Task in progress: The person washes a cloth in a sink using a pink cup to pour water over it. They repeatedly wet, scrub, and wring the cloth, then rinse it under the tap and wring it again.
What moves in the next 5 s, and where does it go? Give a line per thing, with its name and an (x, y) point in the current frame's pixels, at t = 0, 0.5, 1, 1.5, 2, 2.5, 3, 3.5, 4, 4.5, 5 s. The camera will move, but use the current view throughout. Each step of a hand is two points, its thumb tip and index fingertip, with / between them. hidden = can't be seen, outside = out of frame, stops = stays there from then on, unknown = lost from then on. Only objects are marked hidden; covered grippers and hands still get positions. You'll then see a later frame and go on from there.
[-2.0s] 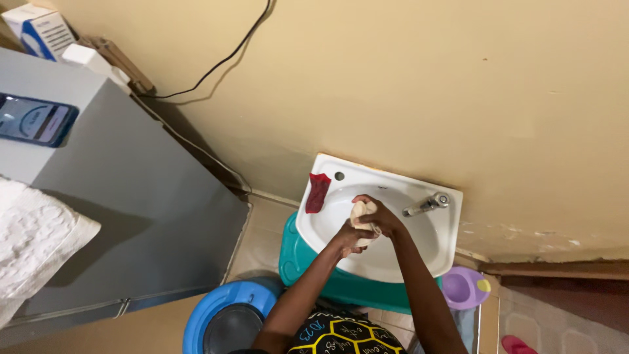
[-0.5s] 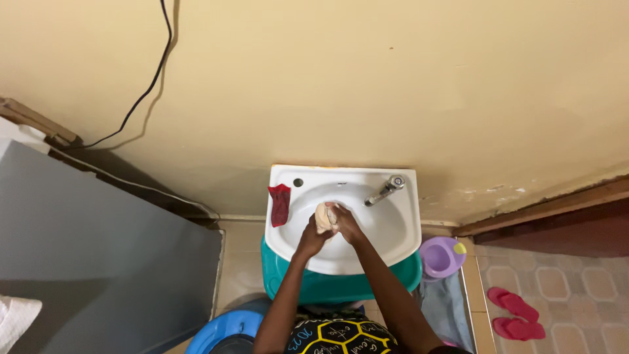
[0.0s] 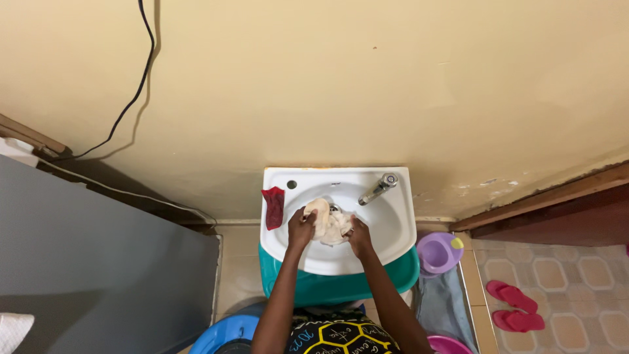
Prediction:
cream cloth: (330, 221) (334, 214) (338, 216) (338, 216) (336, 210) (341, 228) (338, 222) (338, 216) (345, 218) (348, 221) (337, 221)
left hand: (316, 211)/(312, 209) (336, 205)/(332, 207) (328, 219)/(317, 217) (326, 213)/(329, 205) (322, 213)/(330, 223) (335, 214)/(343, 212) (346, 231)/(353, 231) (351, 222)/(351, 223) (347, 221)/(354, 225) (361, 239)/(359, 239) (351, 241)/(324, 231)
right hand: (352, 211)/(342, 213) (339, 219)/(338, 208) (357, 203)/(356, 196) (344, 230)/(349, 211) (349, 211)/(347, 204) (358, 230)/(352, 227) (331, 221)/(344, 209) (365, 203)/(344, 205) (374, 217)/(338, 204) (345, 216)/(342, 216) (332, 224)/(337, 211)

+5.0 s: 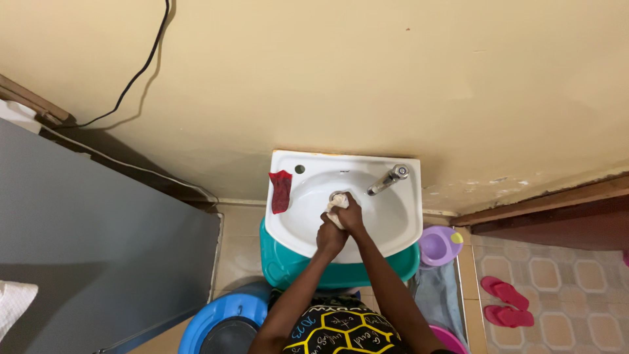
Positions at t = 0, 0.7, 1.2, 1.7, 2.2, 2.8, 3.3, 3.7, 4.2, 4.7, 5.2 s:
cream cloth: (337, 207) (335, 208) (349, 212) (355, 216) (356, 220) (352, 223) (350, 229) (347, 235) (348, 224) (352, 214) (351, 220)
left hand: (350, 228)/(323, 216) (340, 206)/(345, 219) (342, 207)/(368, 207) (351, 208)/(363, 217) (365, 226)/(364, 228) (365, 234)/(345, 219) (366, 235)/(342, 223) (363, 238)/(340, 224) (367, 230)/(344, 218) (363, 231)/(347, 215) (354, 224)/(349, 208)
right hand: (332, 210)/(338, 197) (367, 193)/(354, 187) (374, 201)/(343, 186) (362, 198)/(353, 189) (348, 200)/(344, 202) (342, 197)/(342, 209) (341, 204)/(343, 211) (336, 217)/(338, 220) (335, 200)/(338, 203) (349, 209)/(355, 196) (360, 210)/(356, 200)

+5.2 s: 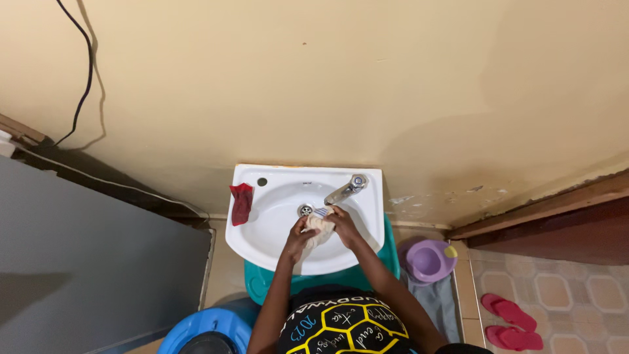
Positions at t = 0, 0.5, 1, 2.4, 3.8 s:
cream cloth: (317, 226) (323, 220) (322, 237) (323, 232) (351, 217)
left hand: (319, 230)/(315, 215) (312, 217)/(313, 210) (320, 221)/(314, 217) (297, 210)/(318, 206) (333, 224)/(336, 225)
right hand: (326, 216)/(322, 207) (334, 226)/(332, 216) (335, 218)/(334, 209) (338, 228)/(332, 224) (378, 189)/(389, 180)

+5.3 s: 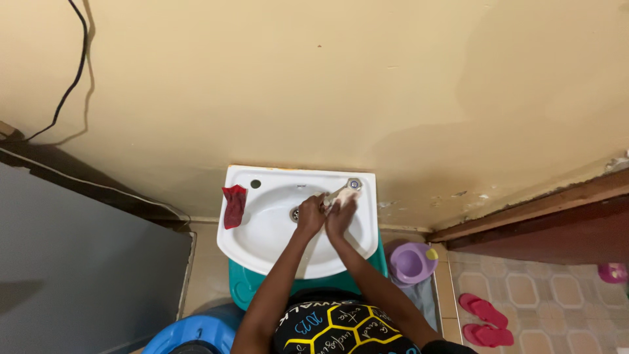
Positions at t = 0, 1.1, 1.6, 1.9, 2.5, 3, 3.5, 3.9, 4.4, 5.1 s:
cream cloth: (340, 200) (338, 230) (341, 217) (338, 229) (351, 212) (353, 214) (347, 221) (333, 222) (299, 212) (299, 182)
left hand: (326, 206)/(326, 193) (335, 232)/(327, 229) (331, 233)/(324, 227) (319, 216)/(310, 208) (326, 210)/(323, 205) (326, 211)/(322, 208) (325, 212)/(321, 204) (310, 212)/(314, 226) (301, 201)/(294, 193) (319, 195)/(331, 185)
right hand: (339, 195)/(356, 189) (358, 222)/(353, 213) (357, 197)/(359, 186) (355, 217)/(353, 208) (358, 202)/(375, 184) (360, 204)/(371, 184) (353, 215)/(358, 198) (326, 224)/(327, 208) (340, 226)/(334, 209) (354, 224)/(353, 212)

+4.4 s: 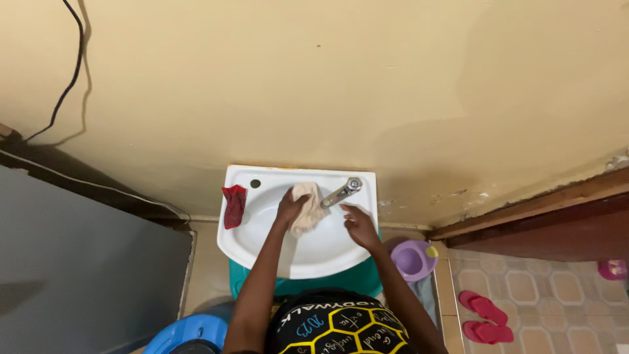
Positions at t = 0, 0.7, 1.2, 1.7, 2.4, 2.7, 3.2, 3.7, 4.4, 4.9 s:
cream cloth: (307, 207) (307, 177) (266, 187) (304, 193) (329, 226) (343, 229) (343, 213) (356, 189) (343, 195) (338, 208)
left hand: (309, 196)/(302, 188) (327, 191)/(339, 181) (278, 188)/(284, 178) (303, 188)/(288, 176) (346, 237)/(358, 233) (344, 233)/(346, 221) (341, 222)/(335, 211) (324, 206)/(322, 192) (318, 199)/(320, 193) (320, 199)/(321, 193)
right hand: (348, 222)/(342, 205) (362, 221)/(360, 209) (349, 217)/(347, 205) (355, 215)/(354, 203) (365, 223)/(362, 211) (353, 232)/(350, 217) (355, 210)/(360, 200) (339, 185)/(353, 167) (350, 168)/(356, 164) (348, 196)/(355, 191)

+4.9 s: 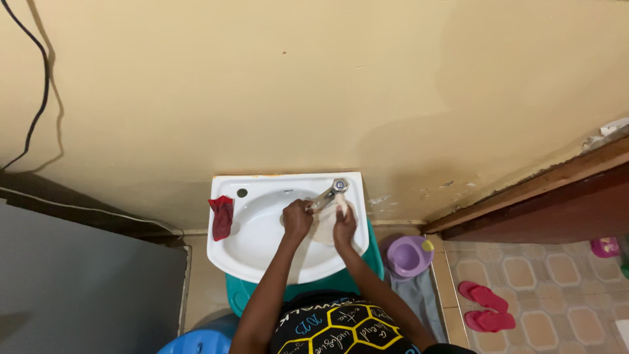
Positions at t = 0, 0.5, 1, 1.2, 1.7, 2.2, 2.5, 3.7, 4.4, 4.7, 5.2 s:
cream cloth: (329, 216) (324, 208) (307, 207) (306, 209) (327, 223) (338, 222) (336, 220) (313, 230) (308, 244) (279, 242) (298, 241)
left hand: (311, 209)/(311, 203) (313, 214)/(306, 196) (309, 219)/(298, 209) (310, 225)/(292, 207) (334, 238)/(323, 236) (327, 235)/(323, 222) (314, 231)/(308, 221) (299, 229)/(309, 221) (271, 245)/(274, 235) (268, 247)/(270, 236) (262, 246)/(266, 236)
right hand: (338, 203)/(344, 198) (316, 218)/(315, 210) (335, 196)/(330, 194) (333, 202)/(328, 198) (345, 208)/(347, 205) (340, 205)/(356, 183) (346, 210)/(353, 189) (333, 220)/(328, 219) (314, 271)/(308, 264) (271, 274)/(267, 265) (310, 260)/(312, 251)

